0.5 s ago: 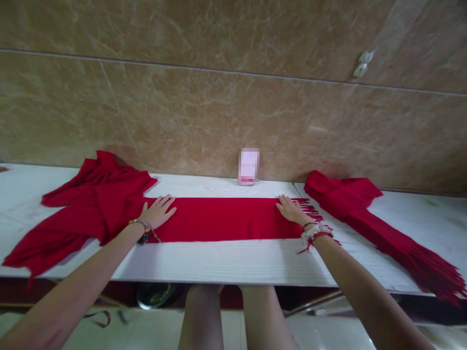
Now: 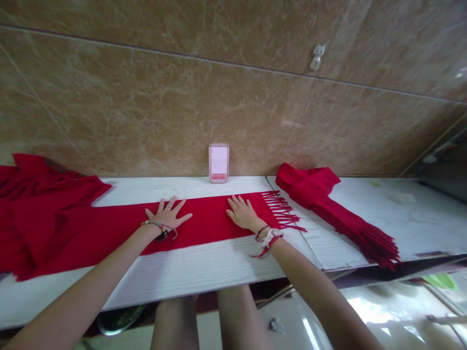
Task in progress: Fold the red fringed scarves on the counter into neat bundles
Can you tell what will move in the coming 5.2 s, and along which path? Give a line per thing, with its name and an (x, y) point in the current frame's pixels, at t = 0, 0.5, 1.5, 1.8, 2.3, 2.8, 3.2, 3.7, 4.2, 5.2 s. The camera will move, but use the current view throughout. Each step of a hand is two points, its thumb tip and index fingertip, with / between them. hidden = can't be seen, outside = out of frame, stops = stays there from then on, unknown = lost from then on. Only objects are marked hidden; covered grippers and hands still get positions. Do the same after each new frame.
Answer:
red fringed scarf: (139, 227) (138, 230) (147, 228) (147, 229) (147, 230) (140, 231) (131, 227) (162, 230) (173, 228) (178, 225)
left hand: (192, 214)/(185, 200) (198, 223)/(193, 205) unknown
right hand: (228, 212)/(228, 201) (220, 223)/(223, 207) (234, 210)/(236, 198) (237, 209)/(237, 199) (235, 208)/(234, 197) (251, 200)/(254, 192) (219, 243)/(214, 233) (207, 240)/(205, 240) (213, 239)/(209, 237) (213, 236)/(207, 232)

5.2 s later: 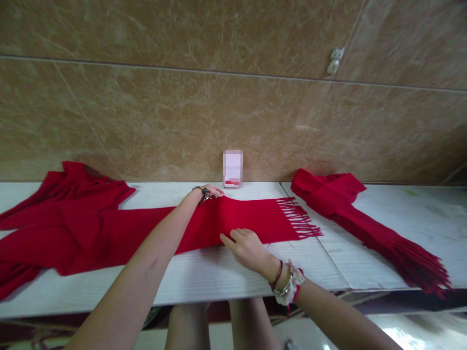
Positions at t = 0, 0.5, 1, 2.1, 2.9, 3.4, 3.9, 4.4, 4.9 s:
red fringed scarf: (193, 228) (228, 223) (245, 234) (197, 229) (196, 229) (195, 229) (190, 230) (179, 225) (187, 233)
left hand: (227, 198)/(225, 196) (264, 181)/(263, 180) unknown
right hand: (228, 242)/(222, 238) (284, 229)/(270, 217) (303, 238)/(290, 227) (266, 210)/(263, 201) (268, 213)/(265, 204) (268, 215)/(265, 205) (290, 219)/(285, 209) (259, 223)/(255, 211) (267, 225)/(262, 213)

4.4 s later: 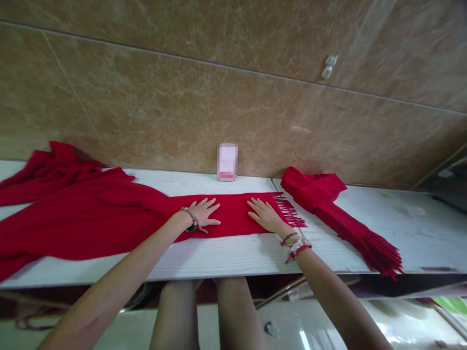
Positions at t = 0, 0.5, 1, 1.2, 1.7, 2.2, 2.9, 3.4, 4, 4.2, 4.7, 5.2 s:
red fringed scarf: (171, 212) (179, 220) (188, 220) (188, 219) (189, 218) (183, 220) (184, 223) (186, 223) (185, 223) (182, 215) (186, 222) (188, 218)
left hand: (219, 224)/(219, 205) (177, 225)/(185, 209) (172, 202)/(183, 197) (168, 201)/(178, 199) (146, 198)/(152, 202) unknown
right hand: (249, 214)/(246, 203) (256, 216)/(252, 205) (227, 220)/(223, 210) (210, 228)/(205, 220) (212, 228)/(203, 219) (209, 234)/(195, 230) (209, 240)/(196, 241) (207, 246)/(200, 247) (198, 223)/(192, 224) (182, 236)/(172, 229) (183, 239)/(170, 233) (184, 239)/(172, 228)

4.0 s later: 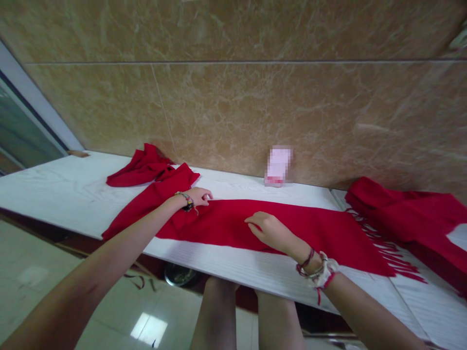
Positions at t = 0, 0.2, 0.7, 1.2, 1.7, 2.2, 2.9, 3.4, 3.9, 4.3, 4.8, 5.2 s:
left hand: (207, 203)/(211, 199) (209, 200)/(212, 201) (215, 214)/(216, 213) (216, 196)/(214, 197) (215, 197)/(213, 198) (216, 200)/(223, 199) (211, 226)/(213, 205) (218, 229)/(224, 210) (220, 229)/(224, 209) unknown
right hand: (248, 226)/(242, 226) (232, 236)/(223, 226) (233, 239)/(221, 230) (233, 239)/(223, 225) unknown

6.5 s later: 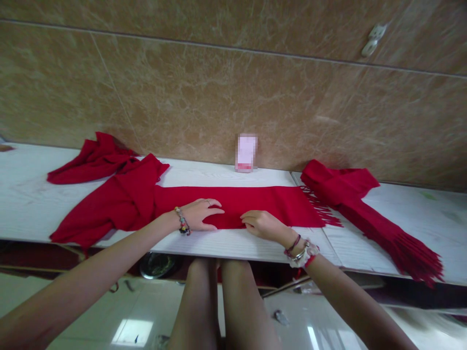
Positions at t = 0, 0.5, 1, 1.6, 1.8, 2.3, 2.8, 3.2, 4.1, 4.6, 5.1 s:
left hand: (217, 229)/(224, 214) (215, 230)/(223, 214) (213, 219)/(216, 201) (170, 194)/(169, 180) (150, 181)/(143, 170) (143, 181)/(145, 171) unknown
right hand: (246, 223)/(240, 226) (247, 227)/(240, 231) (229, 206)/(230, 191) (214, 206)/(217, 192) (199, 211)/(199, 194) (200, 212)/(200, 198) stops

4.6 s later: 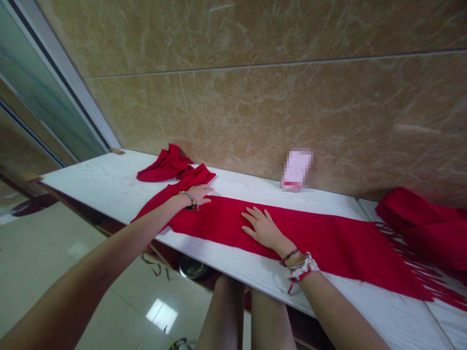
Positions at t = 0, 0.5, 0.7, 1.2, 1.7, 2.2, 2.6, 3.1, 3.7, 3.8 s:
left hand: (210, 201)/(213, 193) (205, 203)/(209, 196) (203, 202)/(205, 195) (193, 197)/(201, 191) (197, 195)/(202, 193) (204, 202)/(217, 196) (208, 209)/(211, 199) (219, 213)/(219, 200) (229, 211)/(235, 202) (227, 212)/(234, 202)

